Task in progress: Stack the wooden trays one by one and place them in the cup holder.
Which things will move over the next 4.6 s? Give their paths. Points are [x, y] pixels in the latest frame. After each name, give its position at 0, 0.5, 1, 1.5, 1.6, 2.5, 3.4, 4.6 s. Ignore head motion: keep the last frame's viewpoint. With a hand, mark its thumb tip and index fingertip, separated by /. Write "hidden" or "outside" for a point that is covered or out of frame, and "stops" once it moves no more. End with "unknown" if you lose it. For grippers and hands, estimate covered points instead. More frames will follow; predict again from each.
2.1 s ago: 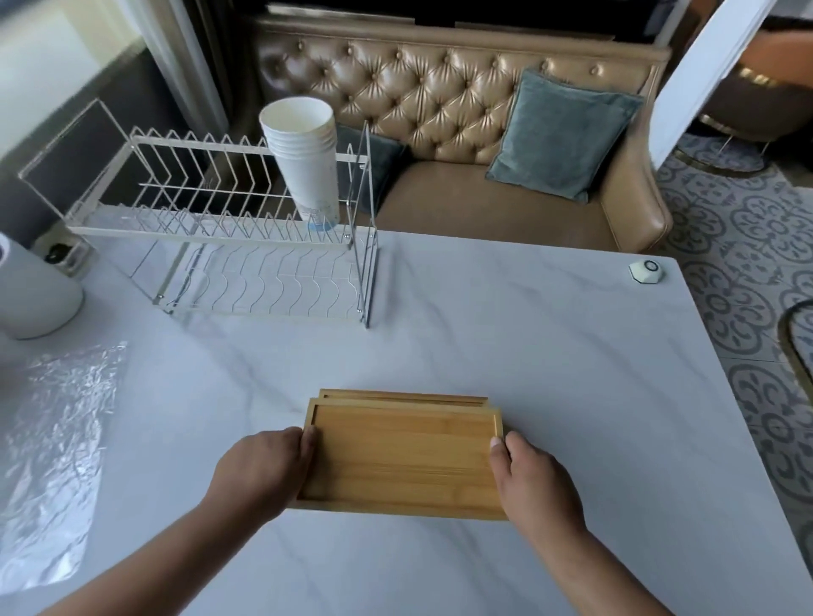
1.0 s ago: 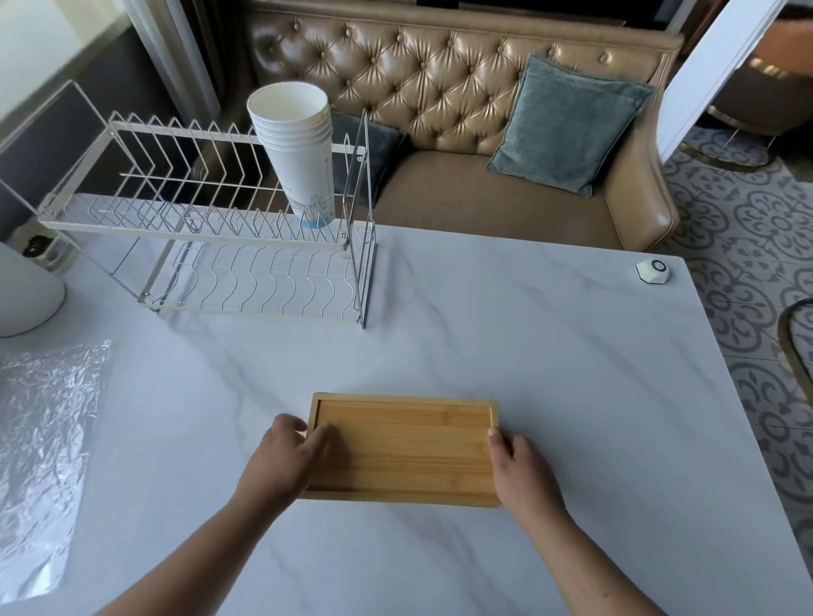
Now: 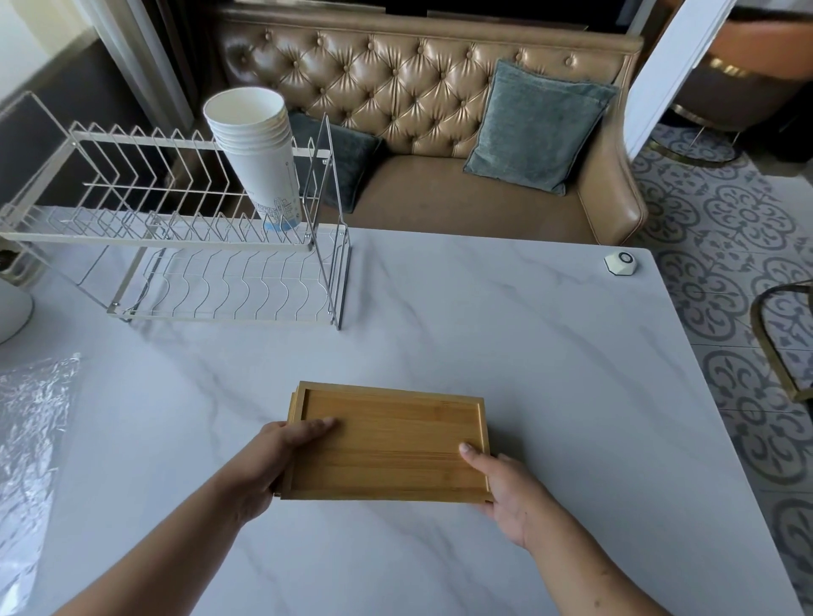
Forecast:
stack of wooden trays: [387, 443] [405, 457] [418, 447] [421, 455] [420, 455] [409, 453] [414, 419] [445, 410]
left hand: [337, 427]/[336, 434] [337, 442]/[349, 431] [340, 489]/[335, 416] [344, 505]/[335, 413] [343, 500]/[335, 420] [340, 497]/[332, 424] [403, 423]/[412, 383] [422, 465]/[415, 384]
right hand: [456, 448]/[461, 455] [477, 465]/[467, 447] [485, 496]/[497, 422] [487, 496]/[504, 422] [490, 499]/[506, 418] [400, 490]/[401, 425] [430, 446]/[451, 378] [456, 473]/[474, 402]

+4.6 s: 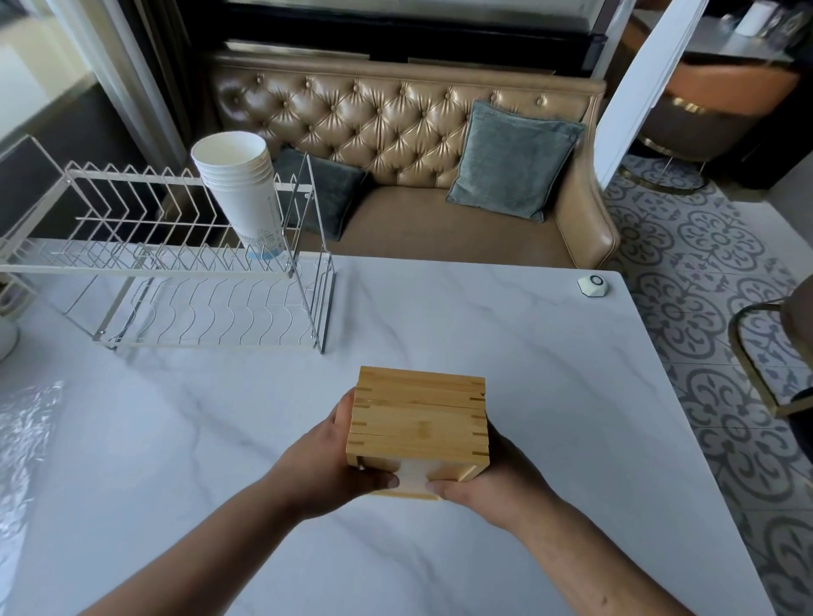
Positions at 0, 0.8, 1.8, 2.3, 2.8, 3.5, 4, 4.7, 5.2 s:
stack of wooden trays: [418, 429] [418, 433] [422, 455] [410, 438] [394, 442] [237, 431] [217, 330] [233, 291] [242, 295]
left hand: [395, 484]/[390, 405] [391, 490]/[385, 405] [409, 473]/[417, 453] [401, 463]/[409, 454] [381, 477]/[395, 467] [209, 460]/[241, 450] [184, 368]/[211, 365] [208, 308]/[220, 319] [200, 320]/[216, 318]
right hand: [429, 492]/[447, 422] [429, 494]/[446, 429] [441, 440]/[434, 435] [426, 467]/[417, 458] [407, 478]/[400, 469] [246, 469]/[265, 458] [217, 381]/[241, 385] [233, 317]/[245, 330] [245, 318]/[262, 330]

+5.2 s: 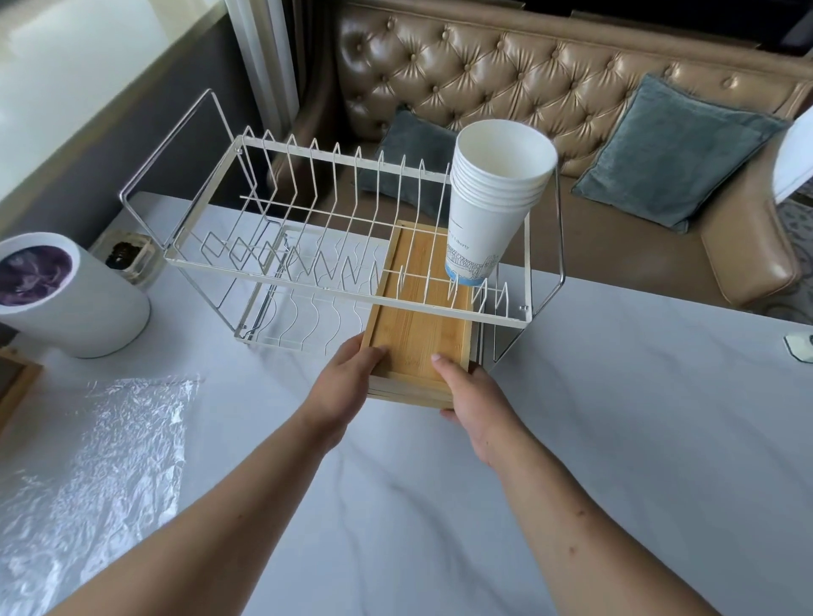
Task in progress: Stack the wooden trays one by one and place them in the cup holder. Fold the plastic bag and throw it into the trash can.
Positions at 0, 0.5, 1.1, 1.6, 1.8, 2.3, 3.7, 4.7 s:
stack of wooden trays: [423, 318] [422, 324] [421, 336] stops
clear plastic bag: [95, 489] [95, 489] [95, 489] [95, 489] [95, 489] [118, 500] [531, 563] [575, 588]
left hand: [381, 348]/[392, 343] [381, 356]/[390, 350] [399, 477]/[348, 420] [320, 584]/[268, 527] [232, 596]/[183, 544] [100, 584]/[75, 541] outside/[544, 577] [549, 580]/[517, 557]
right hand: [435, 354]/[436, 361] [445, 367]/[445, 365] [471, 487]/[489, 427] [468, 575]/[474, 496] [378, 587]/[386, 506] [191, 587]/[202, 508] outside/[634, 598] outside

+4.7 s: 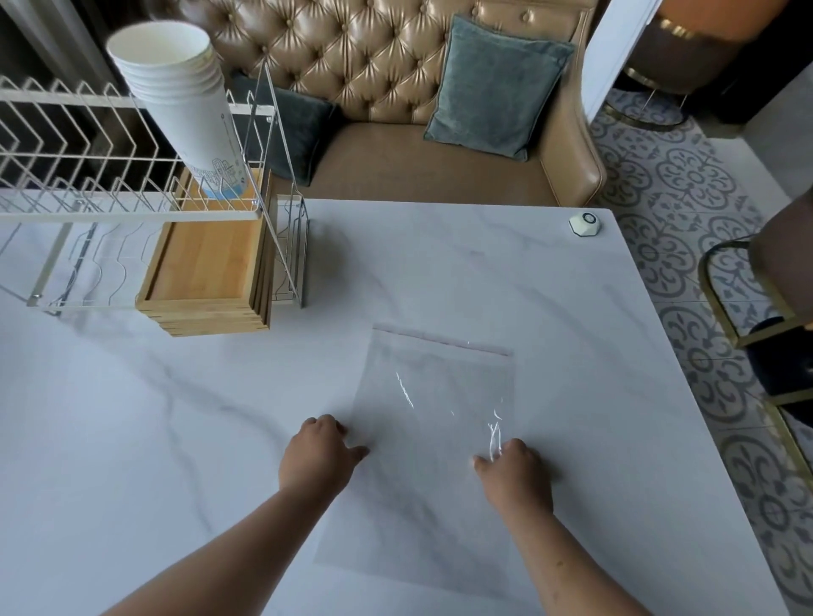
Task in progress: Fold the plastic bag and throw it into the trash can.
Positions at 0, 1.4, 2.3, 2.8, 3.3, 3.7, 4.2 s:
clear plastic bag: [426, 460] [495, 340] [590, 265] [550, 262] [562, 293] [568, 306] [550, 346]
left hand: [366, 444]/[342, 436] [360, 285]/[358, 295] [455, 164]/[459, 176] [545, 152]/[423, 19] [498, 268]/[496, 282] [472, 269]/[505, 269] [428, 285]/[486, 281]
right hand: [480, 458]/[496, 462] [632, 286]/[639, 247] [696, 272]/[706, 225] [604, 256]/[593, 252] [656, 281]/[614, 274] [665, 299]/[636, 292] [682, 286]/[669, 296]

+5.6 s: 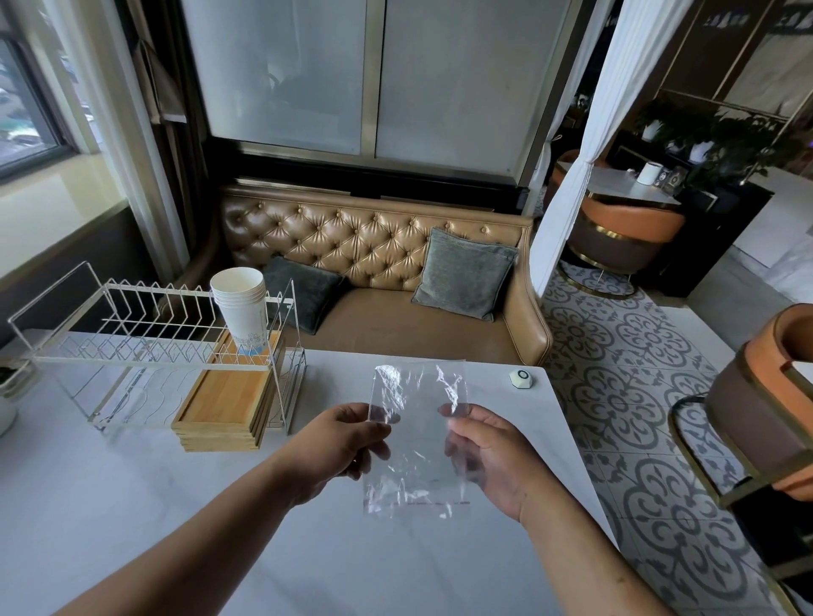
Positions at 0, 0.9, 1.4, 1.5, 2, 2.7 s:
clear plastic bag: [418, 439] [393, 466] [417, 501] [450, 520] [640, 571] [641, 579]
left hand: [385, 427]/[395, 422] [369, 443]/[371, 414] [413, 482]/[421, 483] [439, 501]/[452, 500] [582, 578]/[578, 540] [612, 522]/[586, 475]
right hand: [448, 426]/[436, 415] [432, 454]/[416, 435] [427, 517]/[425, 510] [459, 531]/[452, 528] [660, 589]/[663, 594] [645, 591]/[645, 591]

